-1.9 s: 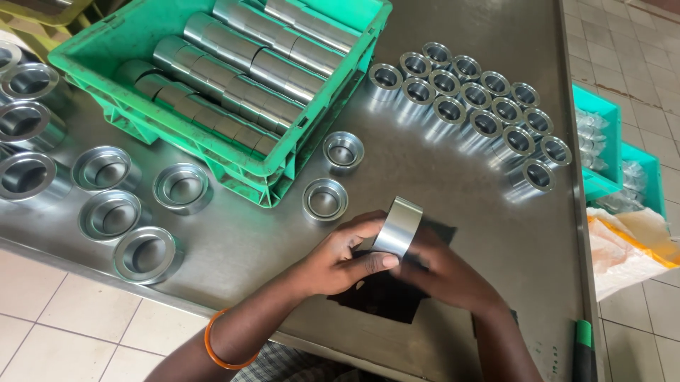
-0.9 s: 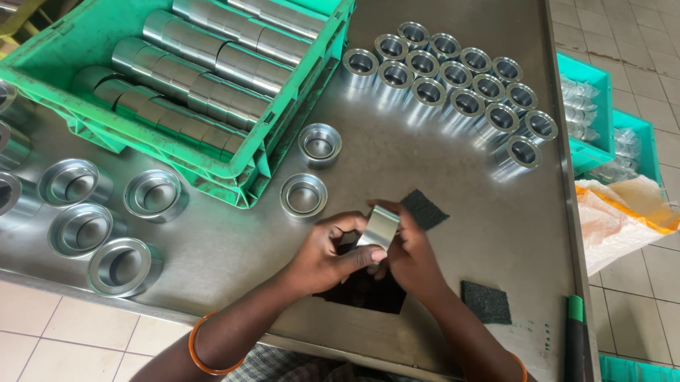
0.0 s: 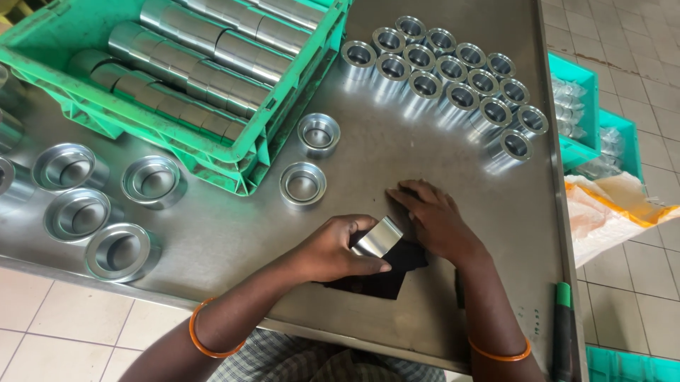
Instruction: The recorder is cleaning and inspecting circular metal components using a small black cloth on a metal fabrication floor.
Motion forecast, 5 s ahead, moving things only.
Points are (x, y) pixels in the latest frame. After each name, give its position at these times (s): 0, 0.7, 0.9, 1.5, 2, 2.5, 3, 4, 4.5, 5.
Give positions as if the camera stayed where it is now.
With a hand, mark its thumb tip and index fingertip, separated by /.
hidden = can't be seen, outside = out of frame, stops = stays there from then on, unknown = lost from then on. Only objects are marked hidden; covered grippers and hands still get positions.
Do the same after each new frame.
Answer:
shiny steel ring: (377, 239) (390, 254) (391, 261) (394, 255) (386, 254) (381, 228) (374, 197) (379, 211) (384, 214) (372, 213)
dark green scouring pad: (402, 202) (403, 239) hidden hidden hidden hidden (456, 219) stops
left hand: (384, 269)/(384, 244) (392, 278)/(391, 258) (392, 279)/(394, 259) (392, 275)/(392, 254) (387, 268)/(394, 244) (385, 265)/(388, 240) (379, 236)/(382, 212) (379, 248)/(379, 225) (382, 252)/(383, 227) (371, 234)/(374, 219)
right hand: (414, 217)/(393, 187) (393, 208)/(371, 196) (377, 217)/(352, 189) (376, 204)/(365, 175) (360, 210)/(354, 170) (333, 226)/(319, 182) (426, 174)/(418, 160) (380, 211)/(369, 185) (381, 212)/(377, 181) (394, 211)/(383, 174)

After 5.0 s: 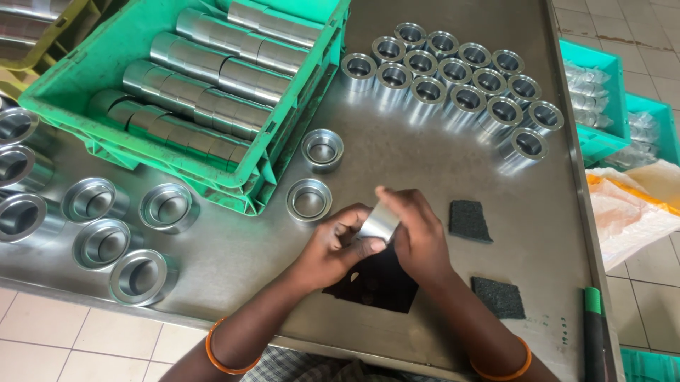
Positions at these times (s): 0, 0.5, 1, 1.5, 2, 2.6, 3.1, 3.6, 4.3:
shiny steel ring: (379, 224) (358, 210) (351, 211) (347, 220) (337, 217) (334, 230) (328, 211) (312, 185) outside
shiny steel ring: (309, 202) (309, 202) (309, 202) (309, 202) (309, 202) (309, 202) (309, 202) (313, 195) outside
left hand: (380, 245)/(382, 230) (329, 188)/(347, 203) (316, 189)/(345, 197) (304, 182)/(364, 178) (316, 178)/(350, 162) (321, 212)/(331, 155) (351, 229)/(345, 182) (322, 216)/(342, 173) outside
right hand: (403, 219)/(387, 184) (389, 203)/(371, 185) (360, 232)/(364, 189) (366, 237)/(365, 213) (336, 286)/(328, 247) (416, 238)/(395, 209) (392, 216)/(389, 207) (387, 220)/(383, 205) (382, 251)/(376, 221)

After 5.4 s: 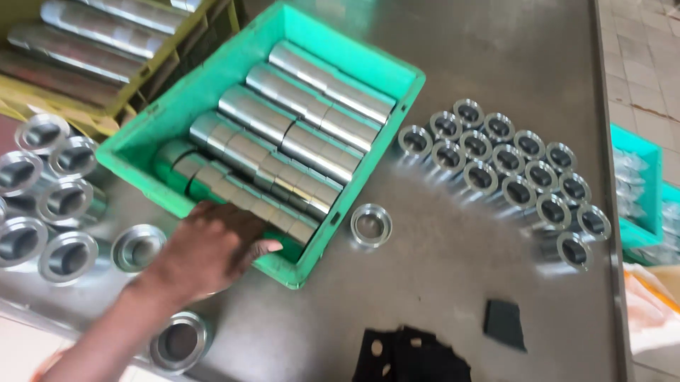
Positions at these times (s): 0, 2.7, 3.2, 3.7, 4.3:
green plastic crate: hidden outside (467, 258) (229, 47) (228, 20)
left hand: (272, 236)/(255, 228) (281, 154)/(277, 152) (405, 179)/(383, 71) (124, 57)/(108, 31) (302, 132)/(276, 123)

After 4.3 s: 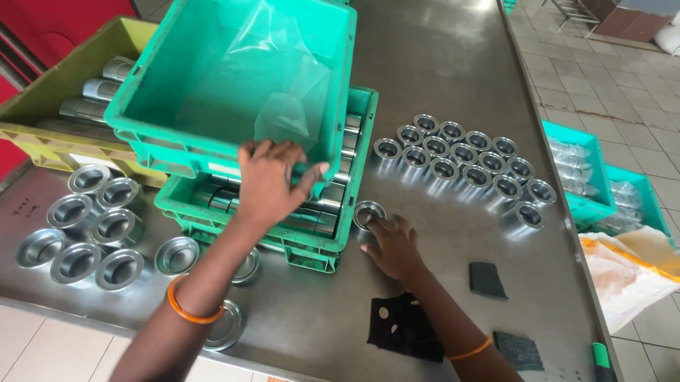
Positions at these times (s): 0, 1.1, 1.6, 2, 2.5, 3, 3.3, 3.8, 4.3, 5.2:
shiny steel ring: (369, 216) (385, 232) (408, 206) (324, 118) (330, 138) (337, 159) stops
shiny steel ring: (387, 152) (387, 152) (387, 152) (387, 152) (387, 152) (387, 152) (387, 152) (387, 152) (387, 152) (502, 147)
green plastic crate: (242, 87) (262, 93) (259, 90) (272, 90) (272, 92) (266, 109) (297, 98) stops
left hand: (323, 169)/(300, 165) (294, 152)/(290, 149) (348, 192)/(324, 177) (361, 207)/(340, 176) (363, 185)/(328, 172) (342, 172)/(323, 149) (416, 188)/(409, 166) (434, 154)/(419, 136) (462, 136)/(436, 114) (426, 181)/(413, 160)
right hand: (365, 247)/(366, 223) (381, 252)/(387, 241) (411, 223)/(414, 216) (336, 140)/(319, 127) (340, 174)/(334, 174) (502, 287)/(502, 273) (534, 266)/(535, 254) (482, 233)/(487, 216) (487, 233)/(496, 216) (490, 223)/(498, 209)

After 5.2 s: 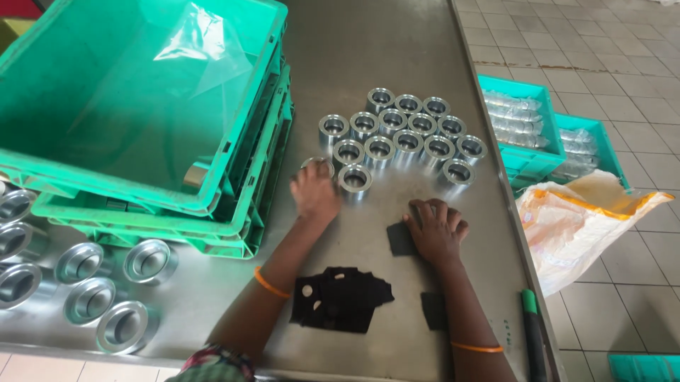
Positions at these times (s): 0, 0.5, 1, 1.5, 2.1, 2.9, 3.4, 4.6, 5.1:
shiny steel ring: (316, 171) (340, 196) (345, 226) (340, 231) (344, 231) (342, 239) (327, 238) (341, 234) (337, 235)
left hand: (341, 181)/(327, 159) (335, 221)/(335, 209) (334, 254)/(335, 234) (337, 258)/(339, 238) (341, 264)/(338, 243) (339, 272)/(338, 245) (340, 276)/(343, 246) (339, 268)/(335, 243) (336, 269)/(335, 247)
right hand: (406, 219)/(415, 204) (365, 204)/(361, 196) (352, 227)/(346, 208) (361, 221)/(348, 200) (343, 232)/(333, 210) (340, 237)/(338, 210) (309, 247)/(336, 200) (336, 241)/(332, 226) (337, 236)/(327, 212)

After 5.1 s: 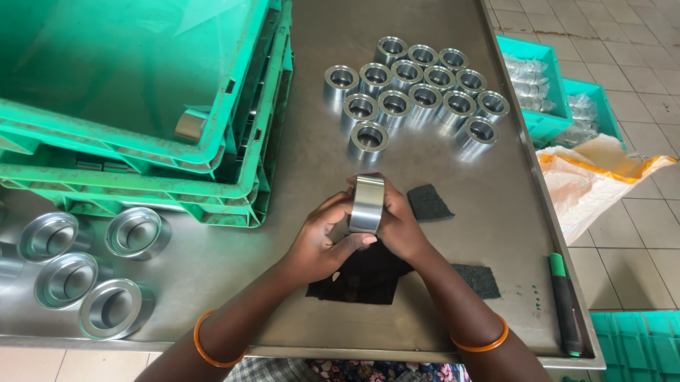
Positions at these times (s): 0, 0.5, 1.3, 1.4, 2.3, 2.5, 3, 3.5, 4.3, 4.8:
shiny steel ring: (367, 205) (364, 203) (345, 196) (337, 195) (325, 197) (327, 207) (319, 221) (338, 241) (307, 193) (304, 199)
shiny steel ring: (369, 140) (369, 140) (369, 140) (369, 140) (369, 140) (369, 140) (369, 140) (369, 140) (373, 175) (371, 204)
left hand: (372, 241)/(370, 217) (364, 232)/(365, 213) (322, 183)/(340, 183) (309, 175)/(333, 182) (286, 170)/(335, 168) (288, 169)/(343, 164) (305, 184)/(343, 158) (353, 237)/(345, 152) (356, 195)/(338, 160) (365, 220)/(368, 211)
right hand: (364, 206)/(354, 180) (371, 200)/(358, 171) (350, 209)/(355, 169) (354, 206)/(358, 169) (331, 235)/(328, 212) (349, 225)/(349, 196) (332, 282)/(316, 248) (373, 188)/(385, 147) (395, 179)/(386, 172) (384, 200)/(370, 180)

